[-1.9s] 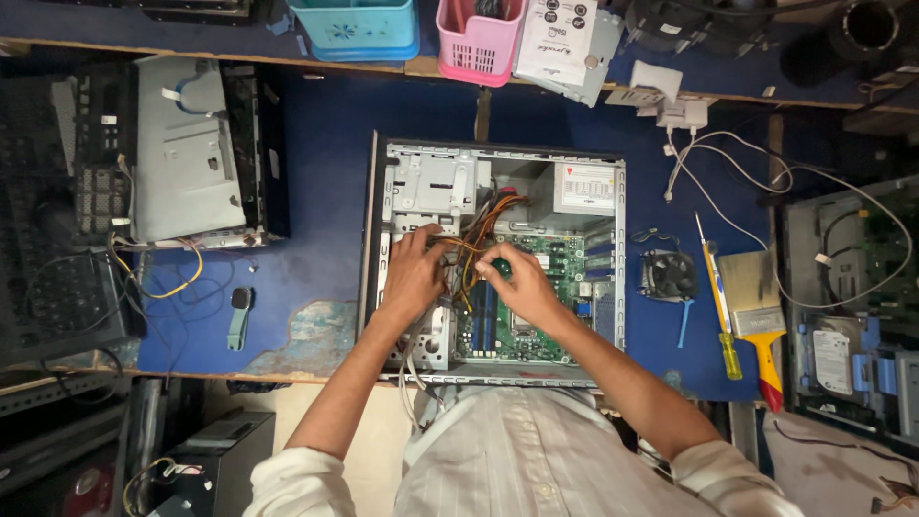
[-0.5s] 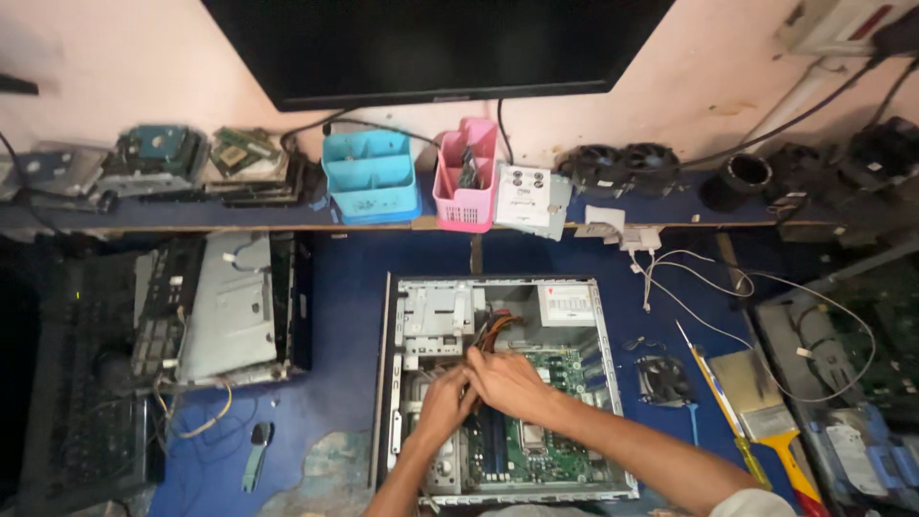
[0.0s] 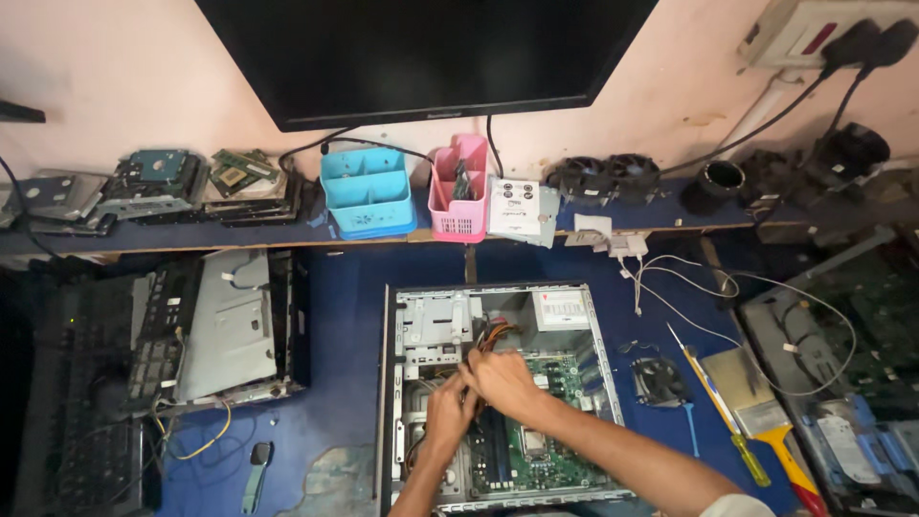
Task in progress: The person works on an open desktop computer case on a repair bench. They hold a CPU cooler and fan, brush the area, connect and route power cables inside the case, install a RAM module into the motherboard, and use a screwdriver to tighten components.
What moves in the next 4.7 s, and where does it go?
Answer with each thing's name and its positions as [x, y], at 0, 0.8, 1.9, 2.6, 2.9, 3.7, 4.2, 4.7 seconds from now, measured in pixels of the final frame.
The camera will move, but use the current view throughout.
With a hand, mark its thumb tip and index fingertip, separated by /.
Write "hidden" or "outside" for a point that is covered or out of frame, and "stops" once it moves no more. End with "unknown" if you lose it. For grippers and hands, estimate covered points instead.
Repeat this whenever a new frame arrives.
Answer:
green-handled screwdriver: hidden hidden [433, 389] [446, 386] [444, 390] [448, 399] stops
left hand: [477, 385]/[474, 374] [460, 398]/[461, 383] [451, 391]/[448, 381] [461, 394]/[446, 379] [462, 399]/[454, 382] [459, 411]/[452, 397] stops
right hand: [461, 366]/[480, 367] [431, 348]/[441, 376] [400, 362]/[416, 382] [455, 396]/[446, 380] [454, 396]/[435, 382] [462, 412]/[448, 402] [457, 414]/[446, 392] [458, 416]/[445, 395]

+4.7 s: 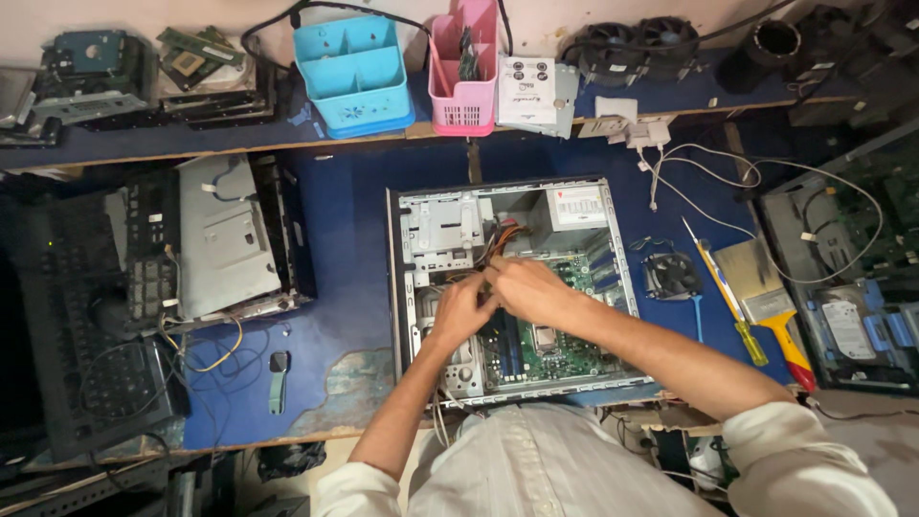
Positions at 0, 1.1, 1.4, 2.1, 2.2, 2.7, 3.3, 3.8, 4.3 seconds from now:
green-handled screwdriver: [487, 287] [500, 277] [555, 278] [560, 316] [553, 310] [543, 295] [535, 303] [564, 266] [517, 317]
bundle of multicolored power cables: [494, 248] [494, 248] [484, 261] [487, 269] [485, 264] [470, 251] [463, 243] [474, 206] [459, 193]
left hand: [496, 297]/[491, 284] [486, 296]/[477, 272] [500, 311]/[490, 301] [456, 330]/[467, 319] [453, 327]/[465, 310] [439, 287]/[436, 278] [432, 287]/[433, 278] [429, 279]/[430, 265] [426, 277]/[427, 264]
right hand: [503, 301]/[488, 281] [488, 287]/[487, 266] [556, 278]/[554, 266] [526, 329]/[512, 317] [516, 325]/[504, 315] [505, 306]/[493, 289] [492, 310]/[487, 295] [554, 260]/[550, 272] [472, 328]/[474, 311]

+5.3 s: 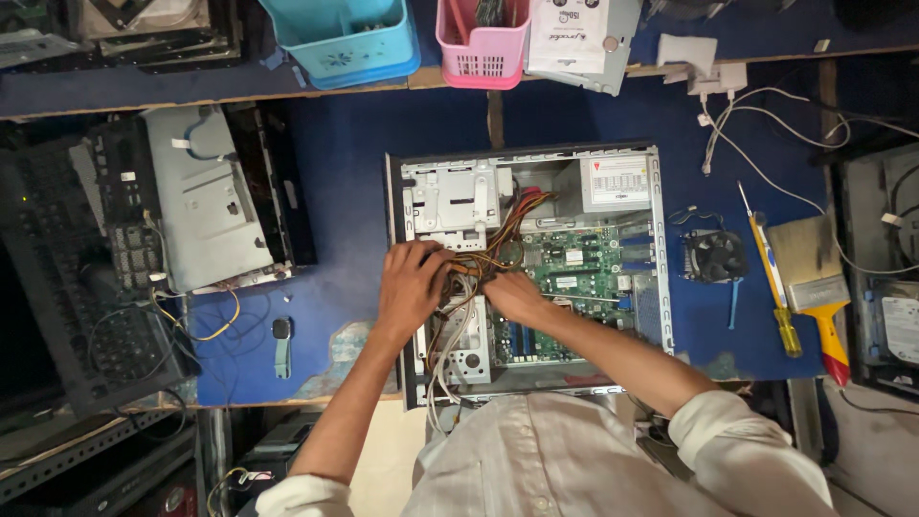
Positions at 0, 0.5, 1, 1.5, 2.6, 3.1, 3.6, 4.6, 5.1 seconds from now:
green-handled screwdriver: [549, 296] [543, 289] [538, 268] [561, 321] [681, 272] [782, 314] [691, 293] [642, 241] [640, 239]
left hand: [447, 268]/[449, 254] [445, 267]/[447, 255] [442, 265]/[444, 251] [443, 268]/[445, 255] [530, 313]/[528, 304] [553, 280]/[556, 256] [542, 267]/[549, 237] [535, 264]/[541, 236] [533, 264]/[542, 233]
right hand: [496, 297]/[498, 297] [492, 291]/[494, 293] [485, 285]/[479, 283] [516, 338]/[500, 325] [669, 264]/[675, 260] outside/[869, 353] [775, 302]/[727, 316] [657, 209]/[653, 240] [656, 207]/[649, 238]

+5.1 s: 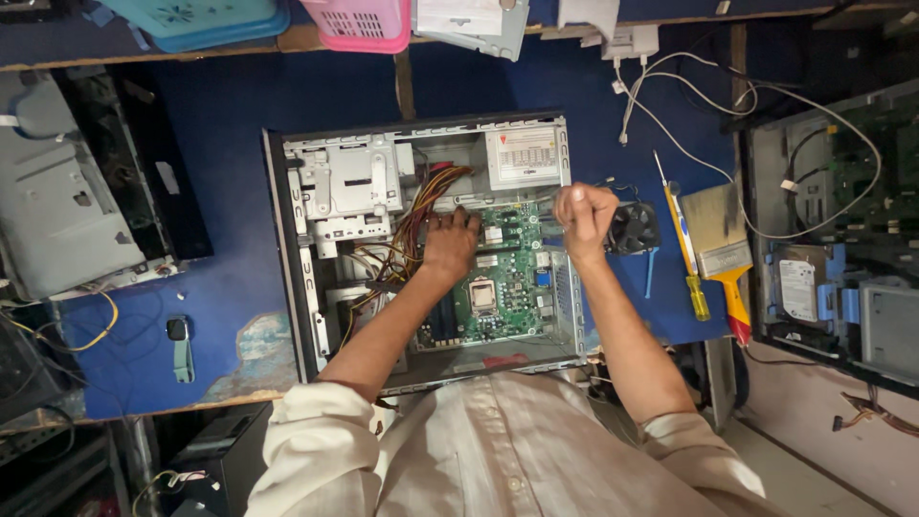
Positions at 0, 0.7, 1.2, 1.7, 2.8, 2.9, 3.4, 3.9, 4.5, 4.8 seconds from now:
green-handled screwdriver: [563, 224] [560, 224] [558, 221] [558, 229] [535, 242] [536, 242] [525, 249] [518, 243] [516, 227] [523, 234]
left hand: [465, 248]/[472, 213] [464, 250]/[470, 216] [464, 247]/[469, 215] [469, 245]/[471, 217] [542, 241]/[548, 212] [542, 241]/[548, 214] [534, 244]/[540, 224] [529, 240]/[526, 225] [518, 227]/[512, 211] [530, 241]/[530, 215]
right hand: [578, 189]/[573, 221] [577, 186]/[571, 221] [575, 186]/[570, 220] [569, 192]/[562, 229] [539, 194]/[538, 230] [539, 193]/[538, 231] [534, 207]/[545, 241] [502, 215]/[530, 243] [500, 236]/[520, 221] [531, 239]/[534, 223]

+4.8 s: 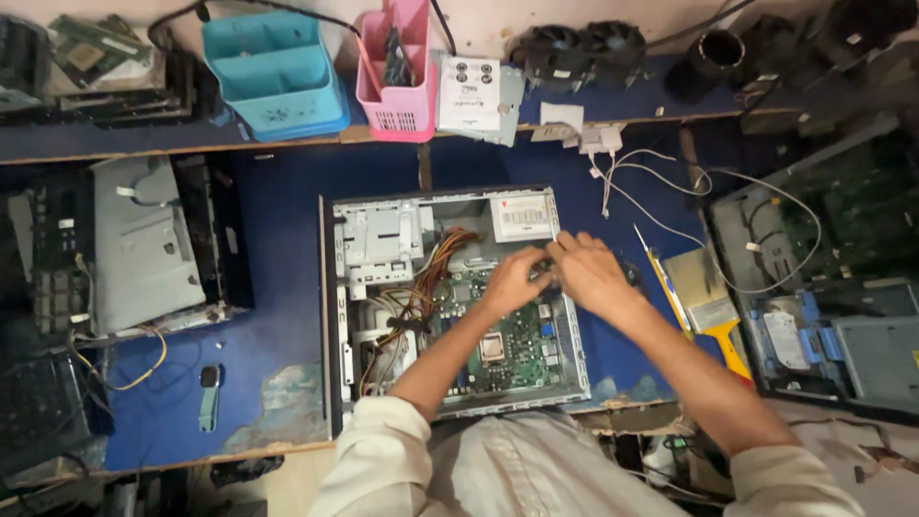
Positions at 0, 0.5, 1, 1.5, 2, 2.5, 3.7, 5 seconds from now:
green-handled screwdriver: [546, 267] [548, 266] [547, 267] [548, 261] [545, 269] [541, 271] [539, 267] [622, 368]
left hand: [552, 275]/[550, 253] [553, 276]/[550, 257] [554, 275]/[552, 258] [549, 275]/[549, 259] [548, 277]/[545, 263] [542, 280]/[543, 266] [504, 268]/[514, 259] [532, 277]/[531, 273]
right hand: [554, 268]/[555, 254] [558, 274]/[553, 258] [556, 271]/[546, 255] [549, 270]/[551, 252] [550, 279]/[545, 259] [544, 286]/[540, 264] [536, 273]/[536, 257] [597, 325]/[607, 318]

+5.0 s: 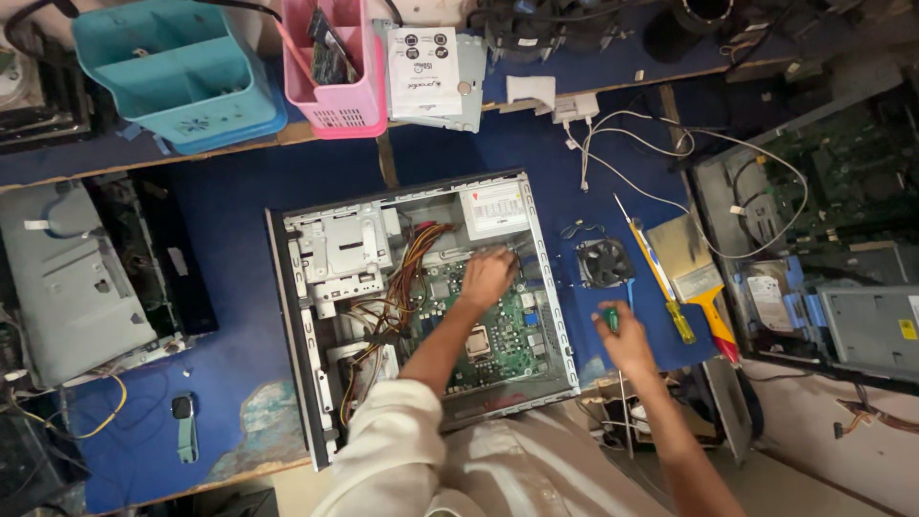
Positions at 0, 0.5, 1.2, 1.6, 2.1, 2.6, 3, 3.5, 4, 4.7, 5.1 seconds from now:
green-handled screwdriver: [617, 352] [536, 335] [580, 303] [600, 286] [538, 294] [535, 297] [533, 299] [530, 296] [530, 295] [537, 291] [521, 288]
left hand: [518, 263]/[517, 258] [500, 315]/[508, 314] [476, 349]/[484, 340] [474, 340]/[483, 332] [490, 295]/[494, 279] [482, 304]/[487, 293] [481, 308]/[487, 295] [512, 304]/[507, 278] [530, 301]/[533, 287] [529, 290]/[527, 280] [518, 299]/[523, 279]
right hand: [590, 310]/[599, 300] [519, 332]/[513, 314] [558, 290]/[559, 274] [576, 267]/[588, 268] [560, 260]/[569, 290] [521, 255]/[537, 286] [515, 253]/[532, 286] [524, 272]/[529, 280] [528, 264]/[535, 282] [518, 280]/[534, 273] [509, 263]/[515, 268]

